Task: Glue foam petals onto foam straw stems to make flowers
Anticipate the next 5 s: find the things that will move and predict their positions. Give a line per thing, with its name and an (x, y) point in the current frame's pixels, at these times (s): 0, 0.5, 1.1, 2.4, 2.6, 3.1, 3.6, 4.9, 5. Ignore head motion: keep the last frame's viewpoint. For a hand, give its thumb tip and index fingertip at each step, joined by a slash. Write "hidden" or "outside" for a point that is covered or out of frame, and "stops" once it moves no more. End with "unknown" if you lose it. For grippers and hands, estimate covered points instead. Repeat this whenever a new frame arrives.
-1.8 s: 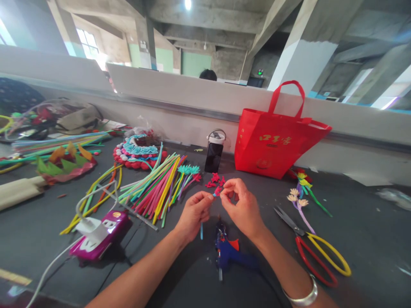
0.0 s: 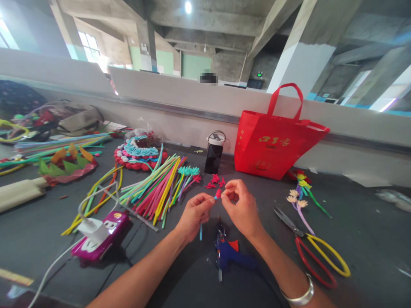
blue hot glue gun: (227, 252) (227, 252) (227, 252) (227, 252) (227, 252) (225, 251) (233, 230) (243, 209) (243, 209)
left hand: (215, 201)/(211, 204) (214, 200)/(211, 204) (212, 196)/(211, 201) (215, 200)/(211, 204) (212, 197)/(210, 201) (207, 193)/(208, 198) (208, 193)/(209, 198) (211, 195)/(212, 200) (211, 195)/(212, 200)
right hand: (226, 195)/(226, 189) (225, 195)/(225, 188) (231, 190)/(228, 187) (224, 194)/(221, 195) (225, 193)/(222, 189) (231, 258)/(229, 242) (237, 241)/(230, 233) (239, 214)/(233, 221) (239, 214)/(233, 222)

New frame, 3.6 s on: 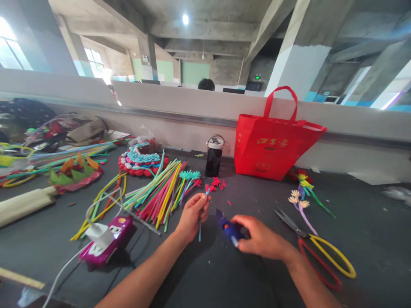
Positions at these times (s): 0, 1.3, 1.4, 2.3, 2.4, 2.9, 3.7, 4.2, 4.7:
blue hot glue gun: (232, 232) (242, 210) (242, 210) (242, 210) (242, 210) (241, 213) (220, 244) (221, 247) (221, 247)
small red foam petal: (229, 203) (229, 203) (229, 203) (229, 203) (229, 203) (229, 203) (229, 203) (228, 203) (227, 191)
right hand: (238, 242)/(231, 235) (238, 216)/(233, 223) (238, 215)/(233, 224) (238, 216)/(233, 222) (238, 216)/(233, 222) (236, 220)/(233, 223) (229, 251)/(226, 238) (230, 203)/(230, 205) (231, 193)/(229, 194)

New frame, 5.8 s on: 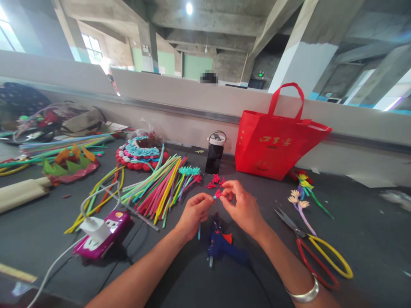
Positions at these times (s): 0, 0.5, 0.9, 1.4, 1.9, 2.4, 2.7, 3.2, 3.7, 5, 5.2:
blue hot glue gun: (220, 245) (220, 245) (220, 245) (220, 245) (220, 245) (220, 245) (220, 245) (219, 247) (250, 213) (243, 215) (242, 215)
left hand: (215, 199)/(213, 204) (215, 201)/(213, 205) (214, 200)/(213, 204) (210, 195)/(211, 203) (212, 198)/(212, 206) (213, 200)/(213, 207) (210, 195)/(212, 200) (204, 191)/(206, 194) (211, 196)/(213, 200) (215, 198)/(216, 204) (215, 198)/(215, 205)
right hand: (224, 196)/(223, 187) (225, 197)/(223, 189) (224, 195)/(223, 187) (226, 192)/(222, 189) (222, 194)/(218, 195) (224, 194)/(221, 198) (227, 192)/(225, 187) (227, 262)/(222, 235) (248, 221)/(236, 218) (241, 227)/(234, 229) (240, 226)/(234, 230)

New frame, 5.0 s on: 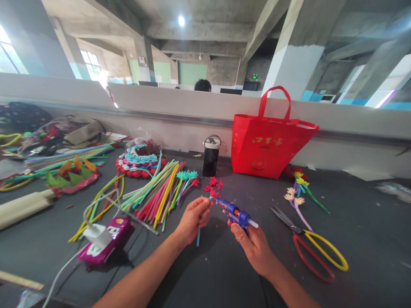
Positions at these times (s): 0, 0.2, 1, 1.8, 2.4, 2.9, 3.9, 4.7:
blue foam stem with red flower head: (201, 221) (201, 221) (200, 221) (200, 221) (199, 219) (192, 213) (191, 211) (197, 218)
blue hot glue gun: (236, 215) (235, 215) (237, 214) (236, 214) (237, 217) (221, 243) (217, 254) (217, 254)
left hand: (210, 200)/(211, 206) (210, 200)/(211, 206) (210, 200)/(211, 206) (210, 201)/(211, 207) (207, 199)/(208, 204) (198, 193)/(199, 198) (195, 192)/(198, 197) (204, 199)/(204, 204)
right hand: (234, 226)/(229, 229) (234, 225)/(230, 230) (235, 224)/(233, 232) (234, 225)/(233, 235) (234, 229)/(231, 227) (221, 248)/(223, 236) (210, 187)/(212, 186) (214, 194)/(211, 187)

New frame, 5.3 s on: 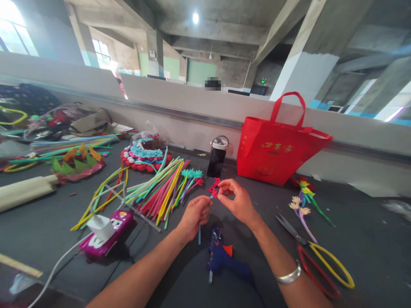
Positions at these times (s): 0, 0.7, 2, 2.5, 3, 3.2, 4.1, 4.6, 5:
left hand: (211, 199)/(210, 205) (212, 201)/(210, 206) (208, 198)/(209, 203) (211, 202)/(209, 203) (212, 202)/(212, 205) (211, 200)/(212, 205) (212, 200)/(213, 205) (212, 200)/(213, 205) (206, 195)/(204, 197)
right hand: (221, 195)/(219, 188) (220, 194)/(220, 188) (258, 180)/(257, 176) (238, 190)/(237, 191) (228, 197)/(224, 196) (226, 198)/(223, 194) (224, 195)/(221, 198) (223, 194)/(221, 197) (227, 193)/(224, 190)

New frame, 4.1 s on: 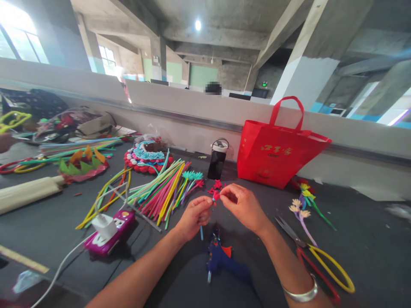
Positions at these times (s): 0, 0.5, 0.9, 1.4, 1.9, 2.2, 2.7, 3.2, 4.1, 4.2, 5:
blue hot glue gun: (219, 258) (219, 258) (219, 258) (219, 259) (246, 216) (236, 218) (237, 218) (236, 217) stops
left hand: (212, 201)/(213, 206) (211, 201)/(212, 206) (206, 196)/(204, 198) (204, 195)/(205, 197) (208, 197)/(209, 200) (210, 198)/(208, 203) (215, 202)/(211, 205) (215, 203)/(212, 206) (215, 204)/(212, 206) (215, 204)/(212, 206) (212, 201)/(209, 204)
right hand: (223, 197)/(220, 199) (222, 195)/(220, 198) (226, 194)/(223, 192) (225, 278)/(221, 249) (246, 223)/(235, 218) (234, 223)/(225, 223) (233, 227)/(227, 224) (232, 226)/(228, 226) (232, 225)/(229, 229) stops

